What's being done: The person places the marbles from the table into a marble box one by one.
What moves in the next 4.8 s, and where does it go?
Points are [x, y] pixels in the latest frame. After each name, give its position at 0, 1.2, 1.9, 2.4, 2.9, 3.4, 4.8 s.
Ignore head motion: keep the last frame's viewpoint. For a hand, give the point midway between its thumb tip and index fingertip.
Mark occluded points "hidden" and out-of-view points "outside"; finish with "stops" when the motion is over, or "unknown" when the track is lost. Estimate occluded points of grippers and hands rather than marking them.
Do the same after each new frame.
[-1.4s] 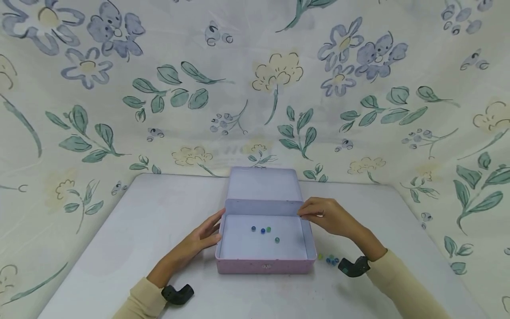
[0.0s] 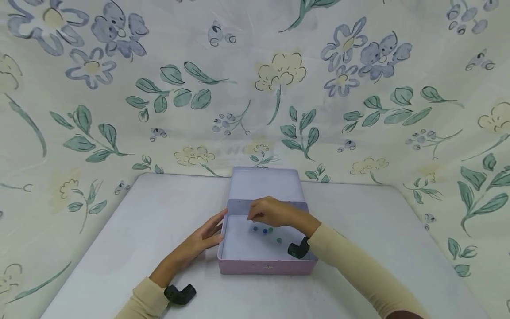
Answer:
red marble: [251, 220] [258, 224] [262, 227] stops
yellow marble: [323, 257] [323, 257] [323, 257] [323, 257] [323, 257] [323, 257] [322, 246]
right hand: [239, 221] [242, 226] [246, 214] [283, 210] [305, 230] [308, 247] [310, 245]

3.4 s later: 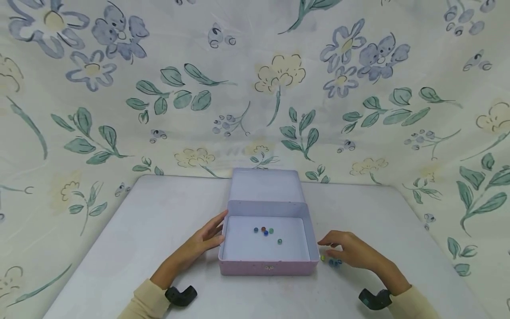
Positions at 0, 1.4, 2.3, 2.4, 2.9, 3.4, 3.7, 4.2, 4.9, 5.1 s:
yellow marble: [323, 258] [322, 246] [289, 212] [286, 212] [269, 216] [266, 221] [268, 225] [269, 225] [272, 233] [272, 233]
right hand: [308, 247] [310, 246] [277, 212] [273, 211] [255, 215] [252, 222] [254, 224] [254, 225] [255, 216] [264, 211]

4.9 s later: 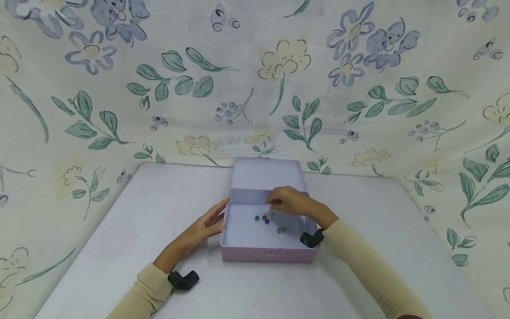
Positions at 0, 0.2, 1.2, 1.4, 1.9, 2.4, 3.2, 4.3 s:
dark blue marble: [340, 250] [340, 250] [340, 250] [340, 250] [340, 249] [340, 248] [340, 240] [287, 204]
right hand: [256, 206] [266, 200] [326, 241] [325, 246] [323, 247] [323, 247] [327, 238] [274, 205]

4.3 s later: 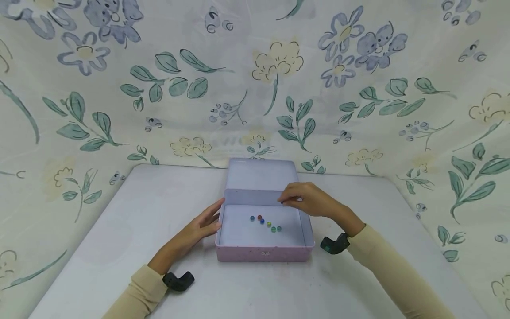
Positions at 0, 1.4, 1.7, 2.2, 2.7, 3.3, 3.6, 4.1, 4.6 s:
dark blue marble: [281, 203] [259, 207] [258, 210] [262, 214] stops
right hand: [268, 205] [244, 208] [244, 211] [248, 215] [248, 219] [249, 211] [259, 203] [298, 210] [314, 232]

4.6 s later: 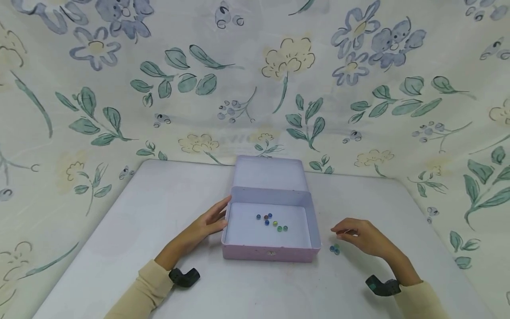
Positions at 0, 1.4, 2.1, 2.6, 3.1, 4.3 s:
teal marble: [336, 246] [336, 246] [336, 243] [338, 234] [332, 222] [286, 202]
right hand: [321, 233] [321, 245] [323, 242] [324, 233] [318, 222] [273, 202]

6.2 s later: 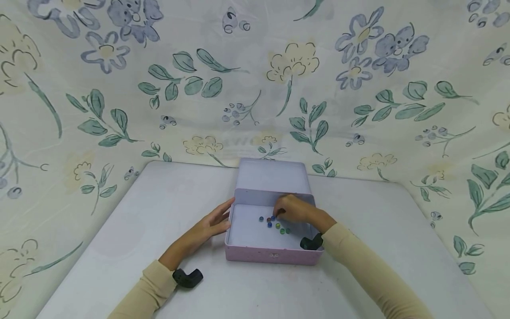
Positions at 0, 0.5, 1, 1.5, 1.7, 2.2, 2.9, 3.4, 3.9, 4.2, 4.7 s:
light blue marble: [335, 250] [335, 250] [335, 250] [335, 250] [335, 250] [335, 250] [334, 250] [333, 251] [333, 250] [333, 247] [336, 237]
right hand: [262, 216] [262, 216] [269, 204] [296, 206] [306, 211] [320, 233] [320, 247] [319, 249] [319, 248] [320, 246] [322, 236]

